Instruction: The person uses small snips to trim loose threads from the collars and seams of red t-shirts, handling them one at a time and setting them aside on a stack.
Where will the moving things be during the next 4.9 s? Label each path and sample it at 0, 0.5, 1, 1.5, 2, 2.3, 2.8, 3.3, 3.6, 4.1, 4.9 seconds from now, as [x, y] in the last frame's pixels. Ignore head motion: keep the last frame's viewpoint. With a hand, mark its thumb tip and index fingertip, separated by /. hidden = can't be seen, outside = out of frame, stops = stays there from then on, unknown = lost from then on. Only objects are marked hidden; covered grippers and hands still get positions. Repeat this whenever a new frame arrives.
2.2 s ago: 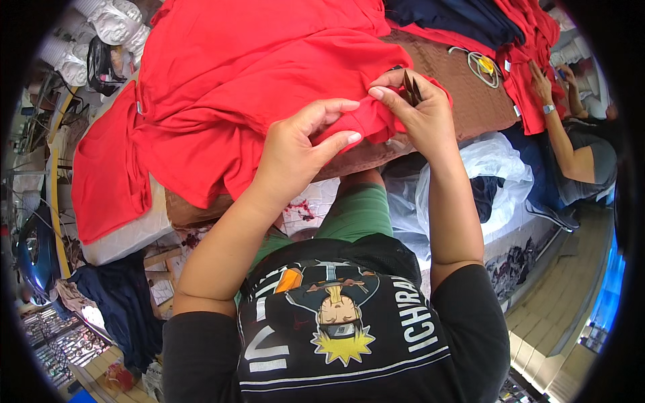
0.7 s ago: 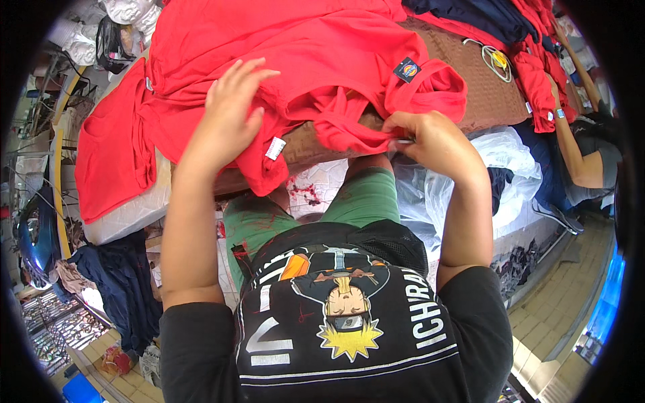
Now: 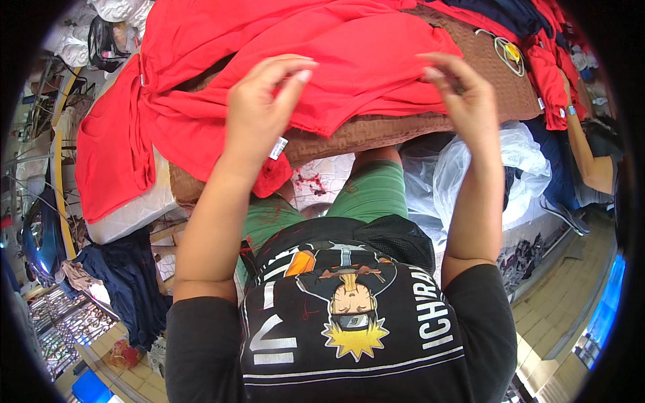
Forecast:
red t-shirt: [322, 71] [311, 78] [304, 85] [301, 84] [303, 91] [303, 86] [291, 94] [287, 97] [290, 95] [306, 88] [307, 92]
small thread snips: hidden [402, 87] [367, 107] [367, 105] [371, 105] [368, 103] [360, 114] [307, 141] [381, 93] [347, 129] [338, 130]
left hand: [308, 76]/[309, 63] [278, 179]/[280, 174] [323, 144]/[315, 127] [290, 125]/[281, 113] [296, 243]/[295, 234] [291, 142]/[288, 129] [288, 169]/[286, 161] [296, 176]/[292, 173] [266, 143]/[278, 144] [302, 145]/[310, 134] [304, 124]/[303, 119]
right hand: [425, 71]/[423, 56] [386, 84]/[386, 75] [355, 105]/[350, 96] [354, 103]/[349, 95] [355, 103]/[350, 95] [354, 102]/[350, 94] [346, 121]/[347, 97] [315, 149]/[314, 137] [364, 101]/[366, 81] [335, 137]/[334, 127] [329, 136]/[327, 127]

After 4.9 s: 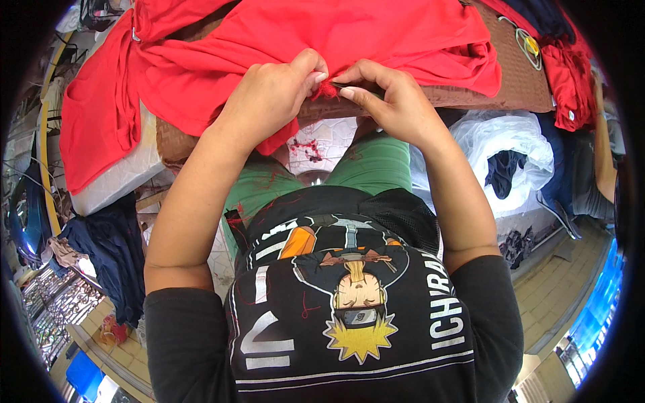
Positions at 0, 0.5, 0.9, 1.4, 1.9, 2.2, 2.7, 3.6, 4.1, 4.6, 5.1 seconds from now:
red t-shirt: [322, 42] [322, 36] [323, 33] [324, 36] [331, 21] [332, 22] [329, 30] [330, 23] [333, 35] [330, 29] [329, 29]
small thread snips: [353, 88] [355, 89] [352, 91] [356, 98] [386, 71] [391, 79] [391, 86] [387, 86] [377, 99] [391, 88] [390, 86]
left hand: [315, 78]/[314, 71] [321, 78]/[320, 68] [319, 76]/[317, 73] [300, 88]/[307, 65] [355, 82]/[353, 57] [343, 67]/[337, 67] [344, 75]/[342, 80] [357, 95]/[327, 114] [318, 97]/[322, 79] [338, 97]/[337, 79] [330, 88]/[331, 68]
right hand: [343, 93]/[341, 84] [350, 94]/[345, 83] [345, 100]/[347, 86] [356, 102]/[339, 82] [355, 71]/[348, 69] [355, 86]/[354, 80] [382, 93]/[378, 78] [384, 93]/[381, 78] [353, 110]/[349, 91] [363, 93]/[354, 82] [358, 90]/[353, 83]

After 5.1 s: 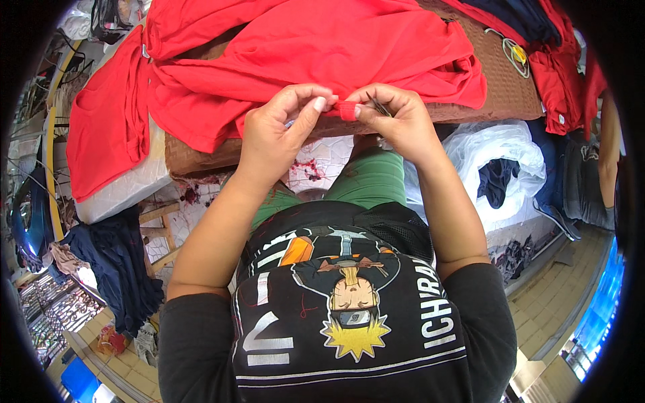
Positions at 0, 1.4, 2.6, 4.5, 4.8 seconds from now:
red t-shirt: [322, 55] [320, 68] [320, 68] [317, 48] [323, 51]
small thread snips: [379, 106] [441, 72] [433, 101] [386, 103] [395, 113]
left hand: [324, 109]/[325, 91] [211, 90]/[273, 114] [273, 205]/[266, 191] [327, 120]/[326, 66] [346, 114]/[344, 79]
right hand: [350, 111]/[345, 104] [442, 79]/[434, 55] [415, 116]/[414, 89] [357, 94]/[357, 84] [359, 112]/[368, 116]

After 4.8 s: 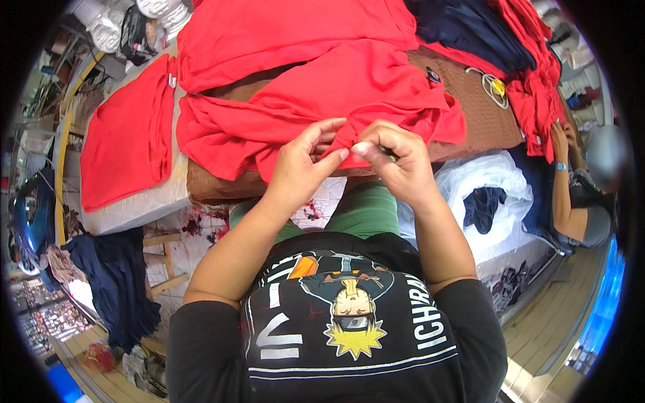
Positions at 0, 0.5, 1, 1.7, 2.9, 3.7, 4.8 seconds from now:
red t-shirt: [328, 101] [304, 88] [320, 64] [331, 41] [277, 71] [87, 75] [153, 92]
small thread snips: [385, 152] [428, 125] [457, 107] [516, 89] [455, 98] stops
stack of flat red t-shirts: [129, 139] [129, 139] [129, 139] [129, 139] [129, 139] [129, 139] [123, 173]
left hand: [345, 153]/[343, 124] [214, 32]/[219, 17] [351, 83]/[328, 87] outside [164, 45]/[176, 34] unknown
right hand: [356, 151]/[363, 154] [463, 381]/[432, 385] [447, 111]/[448, 99] [489, 79]/[498, 69] [397, 79]/[395, 88] unknown

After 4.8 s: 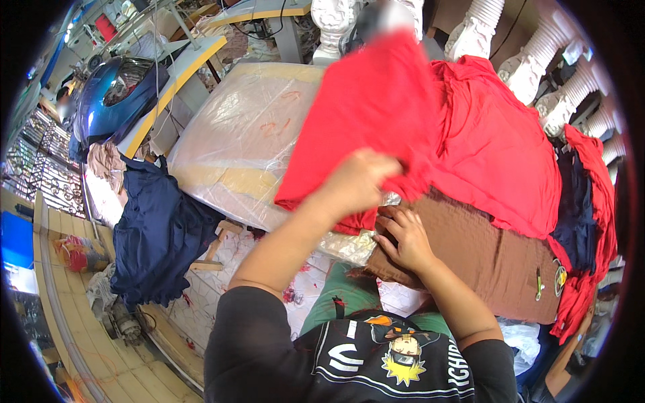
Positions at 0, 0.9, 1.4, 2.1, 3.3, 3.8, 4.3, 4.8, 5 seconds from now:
red t-shirt: [363, 121] [293, 137] [299, 143] stops
small thread snips: [539, 285] [539, 285] [539, 285] [539, 285] [539, 285] [539, 285] [549, 287] [538, 305] [502, 320]
red t-shirt: [494, 151] [494, 151] [494, 151] [508, 165] [559, 266] [509, 244] [498, 247] [512, 254] [486, 246]
stack of flat red t-shirts: [312, 191] [296, 179] [296, 190] hidden hidden hidden hidden hidden hidden
left hand: [381, 187]/[394, 170] [195, 148]/[204, 146] [218, 156]/[210, 153] [447, 135]/[445, 116] unknown
right hand: [377, 237]/[379, 220] [374, 237]/[377, 218] [376, 237]/[378, 219] [513, 227]/[518, 217] unknown

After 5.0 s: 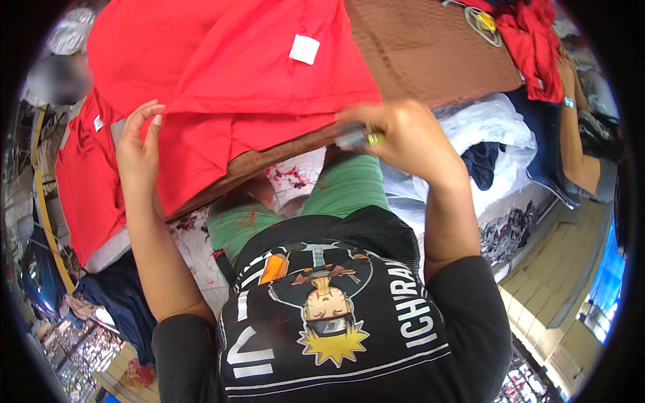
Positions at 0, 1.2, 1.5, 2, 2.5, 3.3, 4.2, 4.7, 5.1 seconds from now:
small thread snips: [361, 138] [391, 108] [349, 98] [333, 117] [325, 122] [322, 118] [312, 117] [304, 114] [305, 123]
red t-shirt: [237, 76] [239, 75] [230, 80] [231, 86] [231, 90] [230, 89] [222, 91] [225, 89] [228, 86]
left hand: [155, 112]/[156, 102] [305, 152]/[303, 140] [301, 136]/[294, 112] [310, 116]/[306, 108] [306, 101]/[301, 101] [298, 122]/[288, 108] [292, 101]/[288, 98] [293, 119]/[280, 103] [285, 119]/[281, 115]
right hand: [376, 132]/[351, 120] [371, 107]/[377, 91] [359, 104]/[350, 81] [336, 117]/[330, 104] [330, 123]/[326, 109] [329, 119]/[325, 106] [319, 119]/[315, 106] [319, 114]/[316, 103] [318, 123]/[313, 113]

